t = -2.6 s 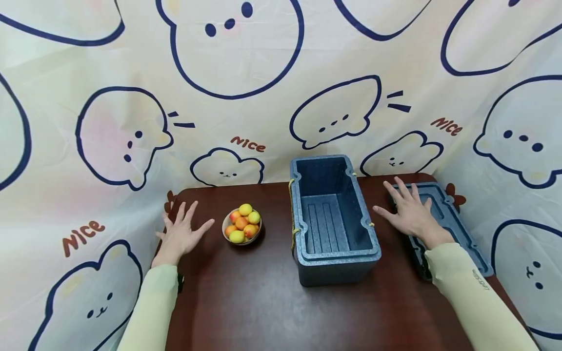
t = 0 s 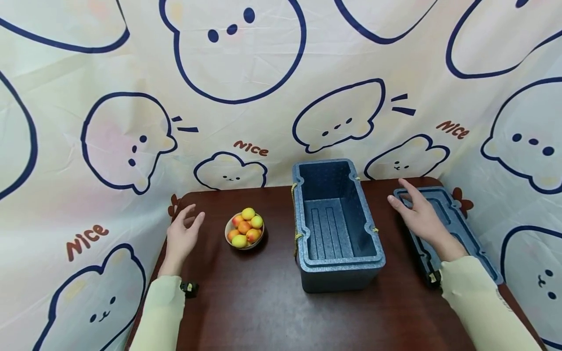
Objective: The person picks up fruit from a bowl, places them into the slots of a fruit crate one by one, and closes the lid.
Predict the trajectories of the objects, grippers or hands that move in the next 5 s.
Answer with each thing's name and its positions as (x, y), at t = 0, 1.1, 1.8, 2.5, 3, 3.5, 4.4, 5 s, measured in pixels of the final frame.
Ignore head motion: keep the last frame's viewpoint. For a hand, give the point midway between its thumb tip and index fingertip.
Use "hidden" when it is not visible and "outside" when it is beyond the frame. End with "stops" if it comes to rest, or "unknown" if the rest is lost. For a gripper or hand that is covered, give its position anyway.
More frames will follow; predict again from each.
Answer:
yellow lemon-like fruit: (249, 214) (249, 214) (249, 214) (250, 214) (252, 215) (254, 217) (256, 222) (257, 222)
orange-red fruit: (238, 220) (238, 220) (238, 220) (240, 221) (242, 222) (244, 224) stops
small round fruit bowl: (245, 231) (245, 231) (245, 231) (247, 231) (249, 232) (252, 236) (254, 241) (255, 241)
left hand: (193, 208) (217, 224) (219, 229) (221, 229) (223, 230) (225, 233) (227, 238) (245, 222)
right hand: (389, 187) (360, 197) stops

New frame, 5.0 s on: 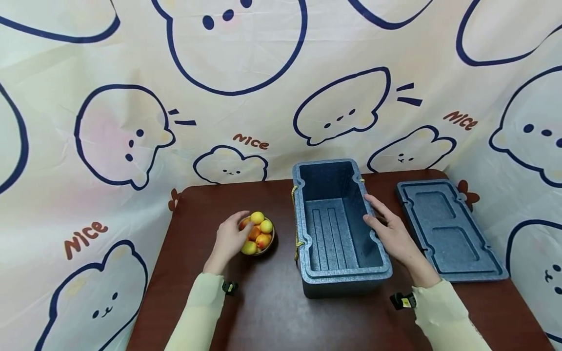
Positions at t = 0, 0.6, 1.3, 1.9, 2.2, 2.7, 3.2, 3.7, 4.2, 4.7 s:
yellow lemon-like fruit: (257, 217) (257, 217) (259, 218) (259, 218) (256, 218) (250, 215) (250, 213) (251, 204) (252, 196) (261, 192)
left hand: (246, 217) (256, 215) (256, 220) (254, 219) (252, 218) (248, 215) (250, 212) (251, 205) (252, 195) (263, 191)

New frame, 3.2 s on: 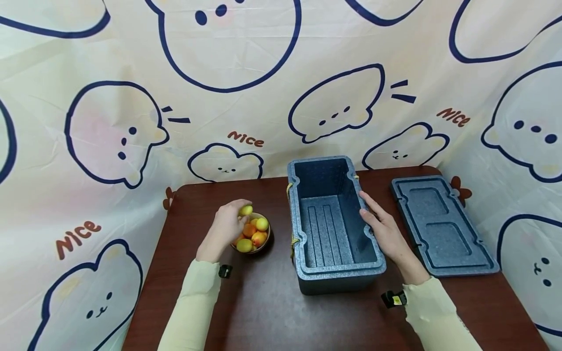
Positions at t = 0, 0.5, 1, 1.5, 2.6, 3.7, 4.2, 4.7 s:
yellow lemon-like fruit: (246, 211) (246, 202) (246, 194) (256, 190) (285, 186) (313, 192) (318, 198) (321, 206)
left hand: (245, 210) (247, 202) (247, 193) (258, 189) (285, 185) (314, 192) (322, 199) (324, 205)

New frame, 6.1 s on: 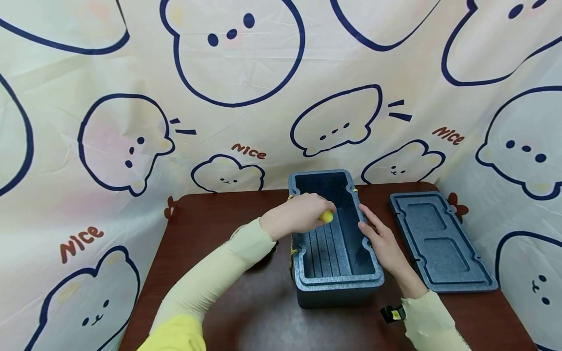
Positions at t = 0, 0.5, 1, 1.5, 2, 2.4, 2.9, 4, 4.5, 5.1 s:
yellow lemon-like fruit: (327, 216) (335, 226) stops
left hand: (326, 219) (327, 220) (323, 215) (292, 196) (259, 199) (238, 204) (233, 217) (236, 235) stops

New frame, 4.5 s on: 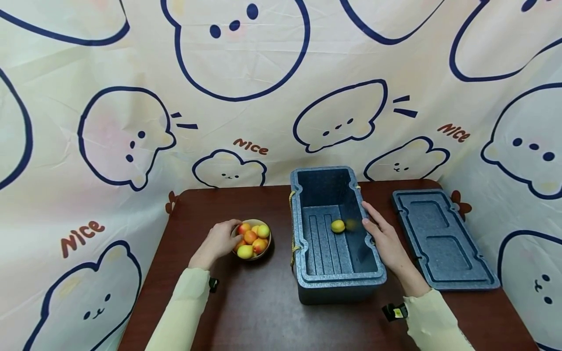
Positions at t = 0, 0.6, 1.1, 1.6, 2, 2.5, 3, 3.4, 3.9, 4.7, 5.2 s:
orange-red fruit: (244, 229) (243, 229) (246, 228) (247, 228) (246, 225) (246, 222) (242, 216) (243, 215) (241, 212) (247, 203) (252, 199)
left hand: (237, 229) (239, 229) (240, 232) (241, 234) (239, 229) (240, 225) (238, 217) (239, 215) (239, 212) (244, 203) (249, 199)

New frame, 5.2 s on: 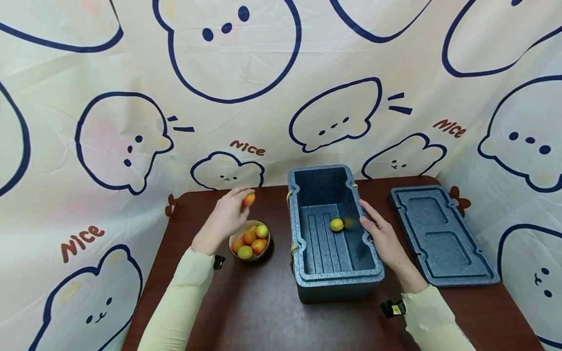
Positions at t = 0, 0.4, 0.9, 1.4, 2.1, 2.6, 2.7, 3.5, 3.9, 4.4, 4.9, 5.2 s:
orange-red fruit: (249, 200) (250, 196) (254, 193) (260, 189) (266, 183) (269, 180) (271, 180) (286, 180) (294, 181) (305, 183) (316, 185) (321, 186)
left hand: (246, 199) (248, 196) (252, 193) (257, 188) (263, 184) (267, 181) (268, 181) (283, 180) (291, 183) (302, 183) (313, 185) (318, 186)

